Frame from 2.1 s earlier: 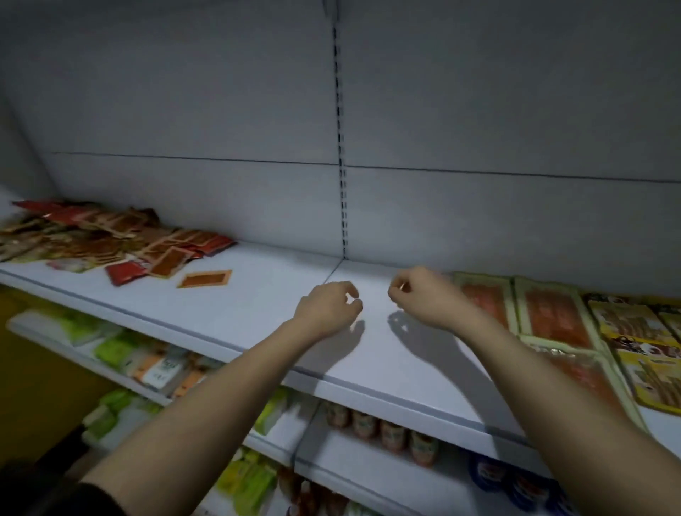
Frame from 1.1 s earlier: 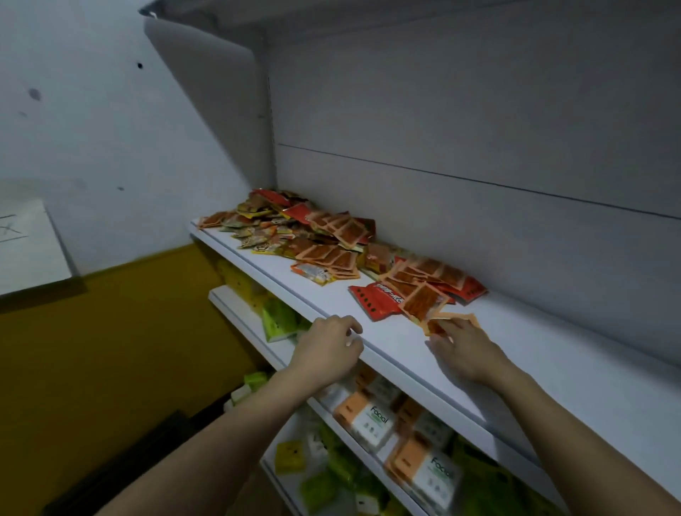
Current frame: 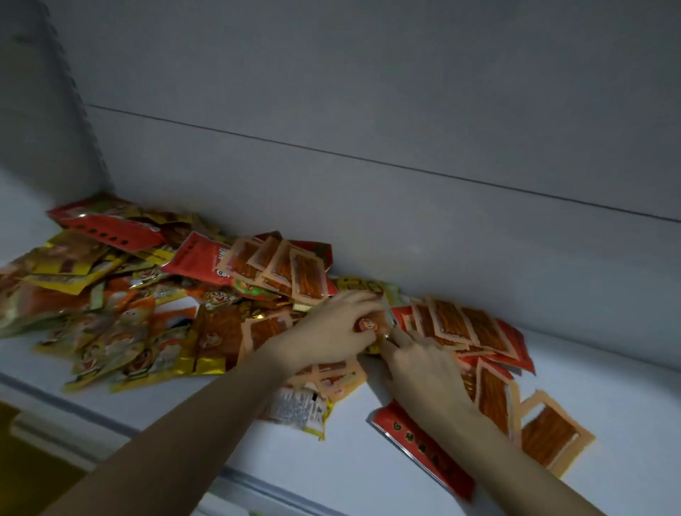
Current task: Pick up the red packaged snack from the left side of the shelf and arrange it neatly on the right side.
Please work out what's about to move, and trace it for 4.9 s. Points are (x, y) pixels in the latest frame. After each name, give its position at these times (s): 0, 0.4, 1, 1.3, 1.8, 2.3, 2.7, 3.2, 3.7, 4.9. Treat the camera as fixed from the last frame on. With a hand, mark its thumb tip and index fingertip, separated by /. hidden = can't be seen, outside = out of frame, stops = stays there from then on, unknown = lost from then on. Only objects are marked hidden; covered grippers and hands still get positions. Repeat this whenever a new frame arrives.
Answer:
orange snack pack with pale green border: (372, 322) (376, 327) (446, 288) (360, 328) (291, 336) (310, 335) (315, 333) (334, 353) (390, 425) outside
orange snack pack with pale green border: hidden hidden hidden (424, 312) (424, 312) (399, 302) (394, 281) (480, 280) (452, 390) outside
left hand: (378, 329)/(389, 302) (371, 327)/(387, 316) (346, 245)/(331, 249) (353, 325)/(359, 320) (276, 325)/(279, 317) (299, 327)/(302, 319) (304, 325)/(310, 317) (321, 338)/(286, 286) (392, 364)/(401, 361) outside
right hand: (370, 366)/(385, 369) (403, 344)/(404, 346) (462, 264)/(467, 278) (370, 422)/(360, 412) (428, 295)/(419, 300) (392, 291)/(400, 298) (399, 281)/(392, 275) (514, 272)/(498, 236) (496, 398)/(525, 396) outside

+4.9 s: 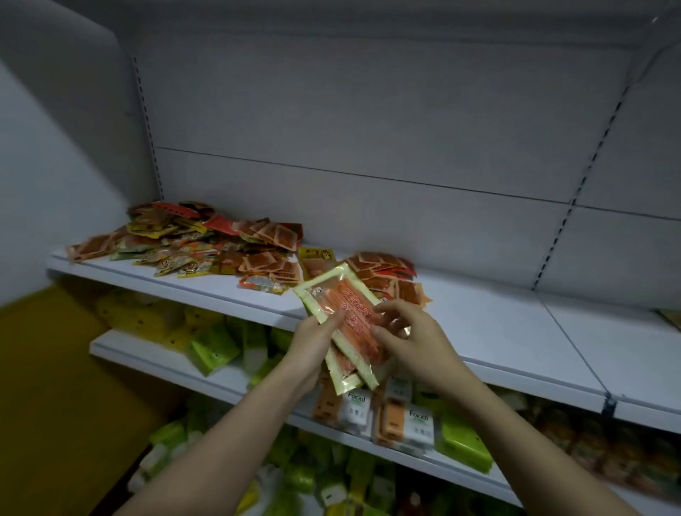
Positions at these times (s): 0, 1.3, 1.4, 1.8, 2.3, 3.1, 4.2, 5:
orange snack pack with pale green border: (342, 364) (650, 319) (664, 315) outside outside outside outside hidden
orange snack pack with pale green border: (349, 316) outside outside outside outside outside outside hidden
left hand: (344, 309)/(353, 312) (663, 317)/(664, 306) (662, 315)/(668, 301) outside outside outside outside (494, 382)/(474, 377)
right hand: (370, 324)/(370, 307) outside outside outside outside outside outside (521, 371)/(520, 385)

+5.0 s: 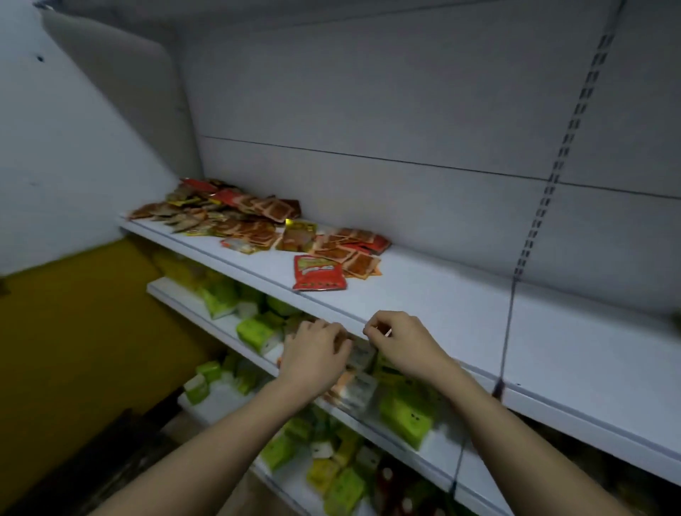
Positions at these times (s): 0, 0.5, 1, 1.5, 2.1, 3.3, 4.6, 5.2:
orange snack pack with pale green border: hidden hidden hidden (164, 207) (164, 207) (158, 223) (132, 219) (122, 204)
orange snack pack with pale green border: hidden hidden hidden hidden hidden (129, 193) (139, 201) (111, 189)
left hand: (350, 336)/(346, 333) (278, 283)/(281, 279) (288, 250)/(294, 246) (223, 225)/(228, 223) (156, 217)/(159, 203) (121, 210)/(133, 221) (118, 207)/(124, 202) (117, 180)/(134, 188)
right hand: (369, 328)/(365, 340) (320, 273)/(318, 276) (297, 246)/(293, 249) (261, 221)/(256, 224) (172, 207)/(168, 212) (154, 223)/(169, 214) (160, 199)/(159, 204) (111, 172)/(117, 174)

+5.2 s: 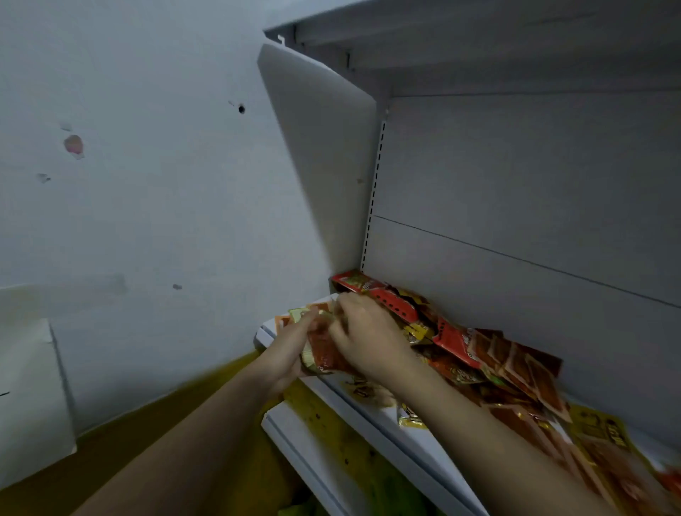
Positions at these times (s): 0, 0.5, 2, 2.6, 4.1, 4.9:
orange snack pack with pale green border: (304, 338) (260, 346) (294, 276) (557, 401) hidden hidden
orange snack pack with pale green border: (327, 345) (304, 369) (304, 306) (542, 494) hidden hidden
orange snack pack with pale green border: hidden hidden (318, 275) (493, 420) hidden hidden
left hand: (318, 309)/(335, 320) (295, 368)/(302, 359) (314, 274)/(323, 290) (490, 397)/(492, 398) unknown
right hand: (334, 314)/(339, 315) (299, 378)/(296, 376) (323, 292)/(330, 298) (524, 435)/(551, 423) unknown

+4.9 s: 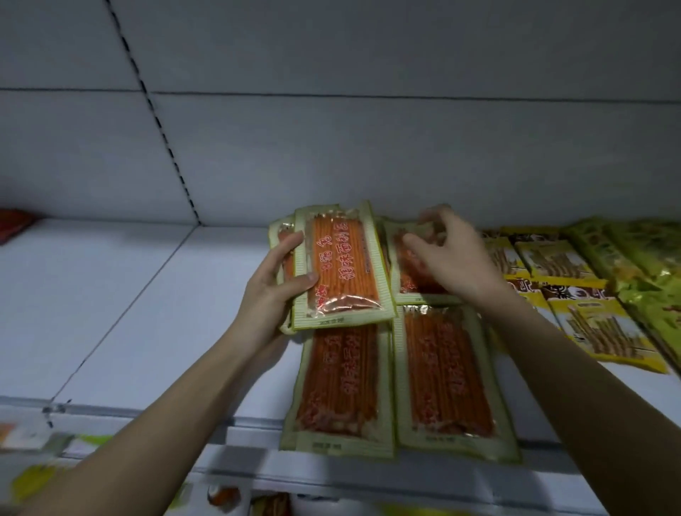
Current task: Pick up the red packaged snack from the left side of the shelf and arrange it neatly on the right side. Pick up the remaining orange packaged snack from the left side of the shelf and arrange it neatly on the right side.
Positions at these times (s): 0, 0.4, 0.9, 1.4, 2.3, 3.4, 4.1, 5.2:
orange snack pack with pale green border: (283, 250) (254, 331) (315, 413) (338, 414) outside hidden hidden hidden
orange snack pack with pale green border: (342, 266) (325, 333) (463, 407) (454, 425) outside hidden hidden hidden
left hand: (317, 281)/(307, 238) (298, 317)/(279, 263) (313, 388)/(306, 320) (377, 472)/(379, 364) outside outside outside outside
right hand: (406, 235)/(416, 220) (348, 308)/(356, 256) (477, 377)/(475, 327) (414, 448)/(411, 339) outside outside outside outside

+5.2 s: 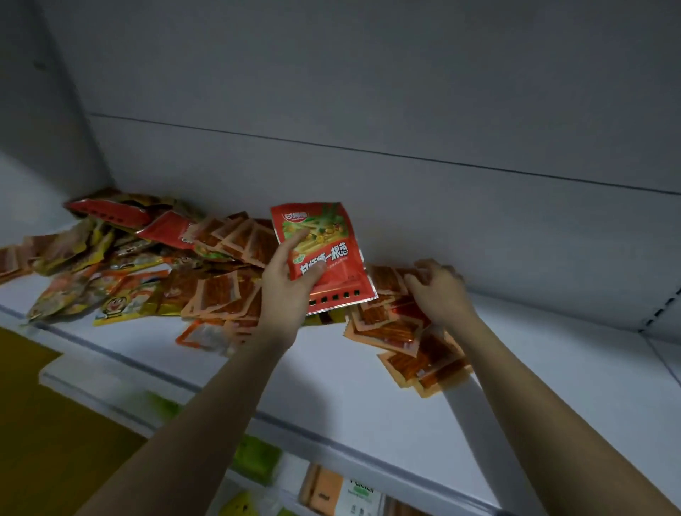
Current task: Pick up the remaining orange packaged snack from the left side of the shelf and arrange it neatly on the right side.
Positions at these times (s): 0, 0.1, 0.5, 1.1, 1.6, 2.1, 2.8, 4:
red snack bag with green picture: (322, 255) (325, 250) (336, 220) (353, 224) (390, 233) (381, 221) (369, 233) (328, 205)
red snack bag with green picture: (427, 289) (427, 289) (427, 289) (416, 280) (416, 271) (420, 260) (422, 262) (369, 234)
red snack bag with green picture: (410, 311) (410, 311) (410, 311) (410, 311) (410, 311) (410, 311) (410, 311) (413, 297)
bunch of small orange snack sachets: (383, 295) (379, 298) (331, 303) (347, 305) stops
left hand: (324, 259)/(309, 229) (324, 253)/(316, 230) (335, 221)/(329, 204) (355, 230)/(362, 223) (384, 230)/(396, 260) (382, 242)/(389, 241) (384, 247)/(379, 240) (366, 233)/(357, 217)
right hand: (407, 274)/(413, 267) (387, 282)/(397, 274) (324, 297)/(324, 278) (440, 276)/(453, 264) (461, 256)/(454, 245) (454, 256)/(453, 248) (386, 292)/(391, 279) (429, 287)/(437, 286)

